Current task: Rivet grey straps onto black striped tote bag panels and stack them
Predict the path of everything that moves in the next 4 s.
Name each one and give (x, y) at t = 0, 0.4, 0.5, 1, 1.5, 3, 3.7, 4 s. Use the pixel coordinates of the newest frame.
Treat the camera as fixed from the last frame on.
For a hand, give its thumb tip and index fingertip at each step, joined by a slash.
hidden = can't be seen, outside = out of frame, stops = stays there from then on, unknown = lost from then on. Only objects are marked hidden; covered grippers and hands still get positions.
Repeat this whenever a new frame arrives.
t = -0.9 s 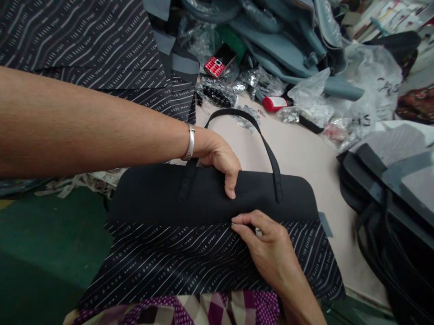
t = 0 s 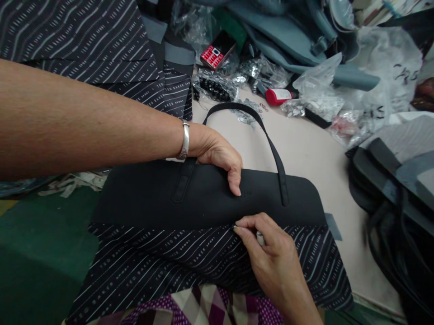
black striped tote bag panel: (207, 233) (208, 229) (209, 229) (204, 228) (204, 227) (228, 208) (215, 194) (204, 186)
white-handled metal tool: (260, 237) (255, 234) (255, 235) (267, 236) (262, 237) hidden (307, 183) hidden
left hand: (238, 198)/(237, 205) (238, 197)/(233, 210) (239, 196)/(233, 209) (238, 190)/(234, 204) (239, 191)/(233, 202) (168, 301)/(171, 308) (234, 202)/(248, 188) (233, 203)/(247, 188)
right hand: (242, 227)/(238, 232) (242, 223)/(240, 231) (242, 224)/(239, 229) (249, 227)/(246, 233) (245, 225)/(241, 231) (301, 260)/(273, 224) (278, 141)/(272, 139) (256, 128)/(252, 124)

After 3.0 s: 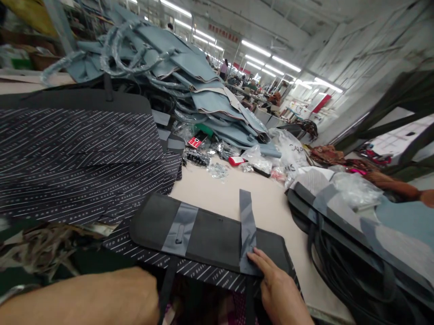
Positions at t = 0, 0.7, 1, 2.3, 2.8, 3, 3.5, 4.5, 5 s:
black striped tote bag panel: (210, 242) (200, 233) (191, 228) (199, 237) stops
white-handled metal tool: hidden (259, 215) hidden (244, 224) (239, 221) (237, 220) (236, 220) (245, 218) (238, 216)
left hand: (168, 321)/outside (214, 237)/(223, 225) (213, 238)/(222, 225) (215, 235)/(220, 226) stops
right hand: (269, 280)/(247, 255) (238, 190)/(235, 188) (225, 182)/(223, 179) (225, 216)/(224, 215) (222, 218)/(224, 215) (222, 217)/(224, 214) (222, 217)/(224, 216) (257, 200)/(254, 204) (259, 195)/(254, 201)

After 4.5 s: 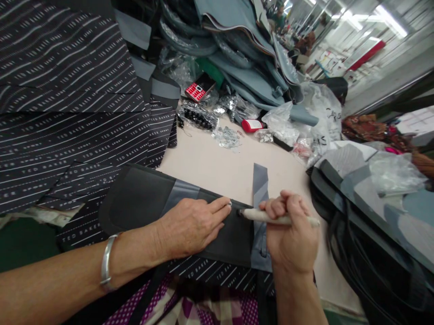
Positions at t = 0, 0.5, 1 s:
white-handled metal tool: (271, 217) (255, 204) (260, 202)
right hand: (299, 192)/(289, 196) (293, 180)/(283, 188) (261, 185)/(251, 198)

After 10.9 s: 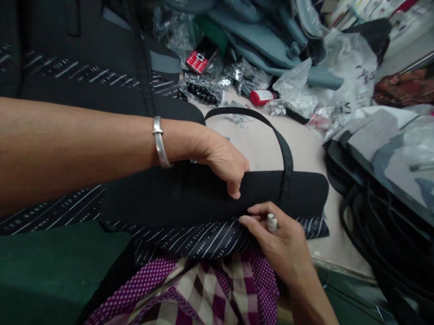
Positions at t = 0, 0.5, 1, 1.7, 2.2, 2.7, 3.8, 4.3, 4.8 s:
black striped tote bag panel: (214, 208) (239, 193) (235, 217) (246, 222) (242, 215) (238, 207) (239, 230) stops
white-handled metal tool: (272, 223) (334, 244) (318, 204) (301, 163) (278, 150) (256, 137) (273, 193) (254, 197) (247, 193)
right hand: (248, 215)/(255, 213) (312, 230)/(303, 217) (305, 261)/(282, 233) (285, 157)/(277, 158) unknown

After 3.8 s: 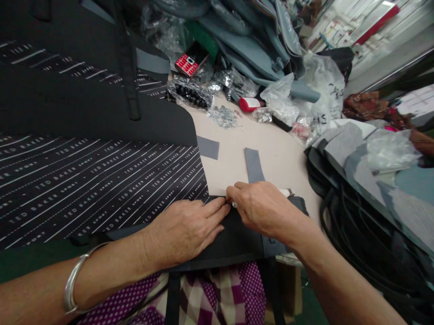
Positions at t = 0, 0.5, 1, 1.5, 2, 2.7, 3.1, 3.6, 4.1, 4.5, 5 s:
black striped tote bag panel: (227, 237) (225, 237) (226, 240) (230, 237) (230, 234) (227, 233) (227, 234) (226, 235) (230, 233) (234, 232) (240, 229)
white-handled metal tool: (261, 197) (242, 201) (236, 198) (262, 202) (252, 196) (247, 191) (249, 193) (249, 193) (249, 194) (255, 192) (255, 192)
left hand: (219, 227)/(228, 209) (219, 226)/(228, 209) (219, 226)/(228, 208) (220, 225)/(228, 210) (219, 224)/(229, 211) (218, 223)/(228, 210) (219, 224)/(228, 212) (219, 223)/(228, 212) (219, 223)/(228, 211) (219, 222)/(229, 209) (221, 212)/(226, 201)
right hand: (239, 199)/(232, 202) (232, 201)/(227, 204) (235, 197)/(230, 198) (312, 169)/(299, 177) (293, 165)/(285, 172) (280, 158)/(276, 164) (281, 159)/(277, 166) (279, 160)/(276, 166) (278, 161)/(275, 169) (285, 162)/(285, 169) (287, 156)/(284, 167)

